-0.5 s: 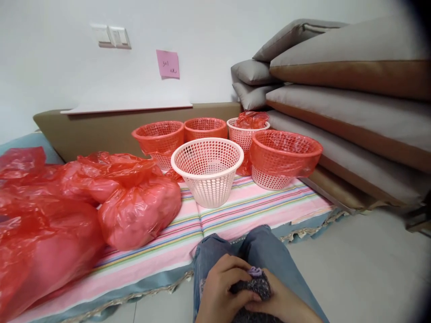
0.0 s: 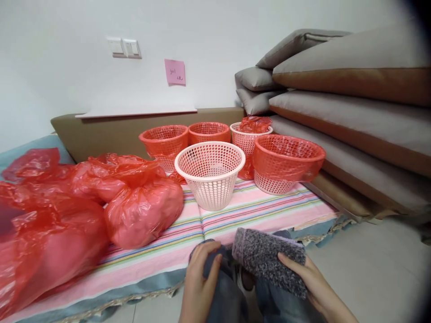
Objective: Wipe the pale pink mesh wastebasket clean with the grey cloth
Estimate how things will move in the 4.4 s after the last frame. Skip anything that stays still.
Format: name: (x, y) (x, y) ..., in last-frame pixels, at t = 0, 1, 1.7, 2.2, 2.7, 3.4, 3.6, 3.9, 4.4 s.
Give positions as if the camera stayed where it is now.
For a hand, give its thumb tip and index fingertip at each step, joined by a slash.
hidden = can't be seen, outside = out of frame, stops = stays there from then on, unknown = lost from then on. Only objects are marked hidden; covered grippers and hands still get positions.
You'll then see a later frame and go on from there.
pale pink mesh wastebasket: (211, 176) (207, 173) (249, 209) (241, 213) (241, 211) (239, 212) (240, 212) (246, 215) (244, 228)
grey cloth with purple edging: (269, 259) (291, 249) (345, 209) (241, 181) (239, 180) (241, 184) (242, 186) (248, 197) (255, 210)
left hand: (218, 254)/(221, 246) (215, 196)/(218, 199) (231, 233)/(227, 239) (219, 236)/(218, 243) (217, 234)/(215, 251) (223, 244)/(222, 247) (223, 241)/(218, 241) (220, 212)/(204, 194) (227, 185)/(220, 194)
right hand: (279, 251)/(276, 241) (305, 246)/(294, 244) (340, 217)/(338, 206) (248, 196)/(236, 175) (245, 198)/(235, 177) (251, 207)/(236, 184) (252, 209)/(238, 186) (257, 220)/(243, 196) (266, 232)/(251, 209)

